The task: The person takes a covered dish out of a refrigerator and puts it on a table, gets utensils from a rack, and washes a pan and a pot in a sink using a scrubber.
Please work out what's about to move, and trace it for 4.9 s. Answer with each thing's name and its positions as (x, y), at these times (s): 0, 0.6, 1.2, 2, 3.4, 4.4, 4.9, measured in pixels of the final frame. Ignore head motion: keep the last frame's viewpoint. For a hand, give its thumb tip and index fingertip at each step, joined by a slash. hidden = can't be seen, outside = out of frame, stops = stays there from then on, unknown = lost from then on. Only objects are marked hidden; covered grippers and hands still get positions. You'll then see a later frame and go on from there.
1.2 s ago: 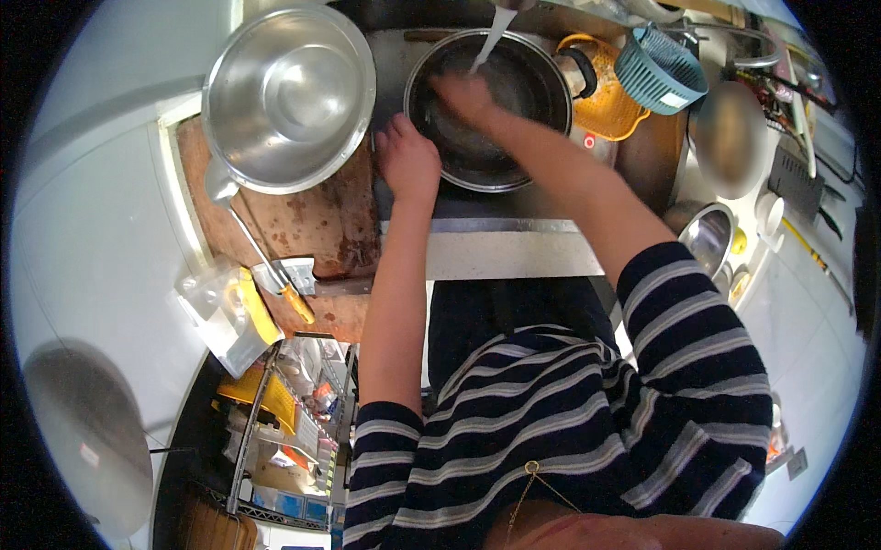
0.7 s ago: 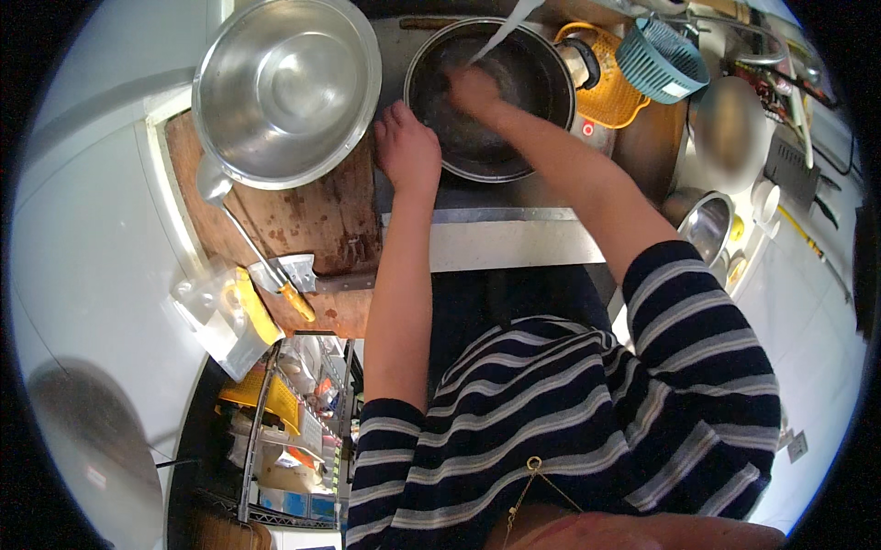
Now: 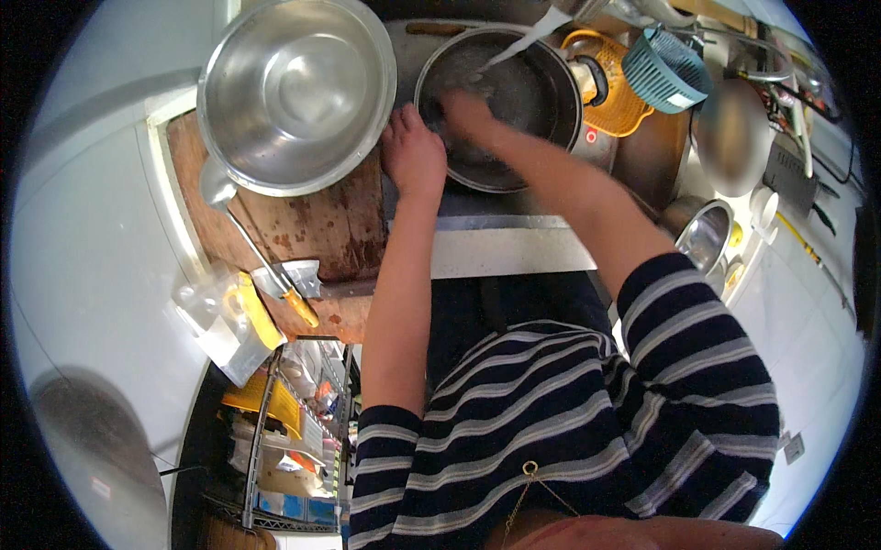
dark pot with black handles: (498, 110) (488, 113) (489, 112) (521, 117) (505, 125) (505, 124) (501, 118)
dark steel wool scrubber: (445, 104) (443, 86) (447, 148) (461, 84) (451, 137) (518, 141) (531, 82)
left hand: (425, 129)/(409, 112) (418, 134)/(399, 115) (419, 132)/(401, 113) (449, 120)/(437, 95) (430, 119)/(421, 99) stops
right hand: (448, 118)/(441, 97) (447, 75)/(455, 68) (459, 154)/(435, 140) (462, 73)/(468, 71) (438, 136)/(440, 126) (518, 143)/(518, 136) (533, 73)/(525, 64)

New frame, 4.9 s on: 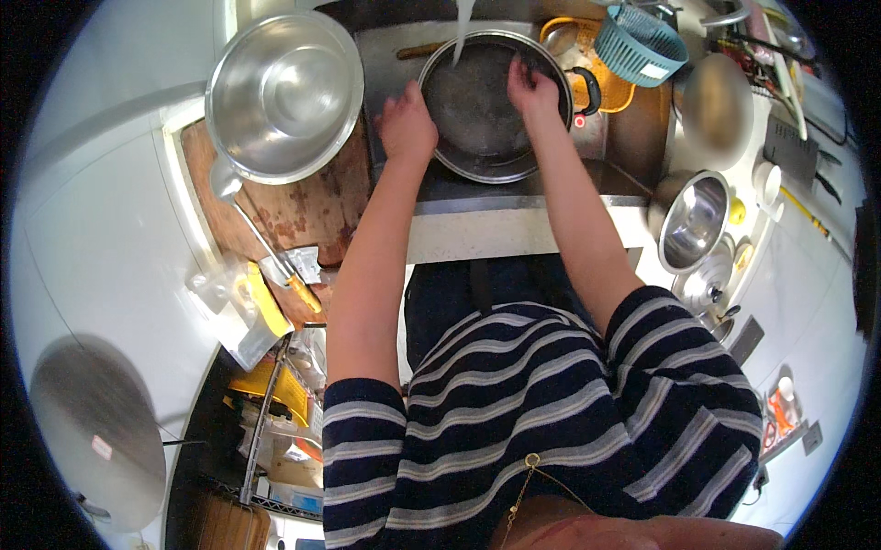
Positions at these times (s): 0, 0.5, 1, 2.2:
dark steel wool scrubber: (527, 73) (438, 84) (450, 62) hidden
left hand: (420, 112)/(415, 92) (426, 123)/(413, 85) (431, 126)/(412, 87) (436, 123)/(416, 89)
right hand: (529, 64)/(521, 56) (448, 85)/(453, 62) (445, 62)/(466, 48) (535, 90)/(538, 90)

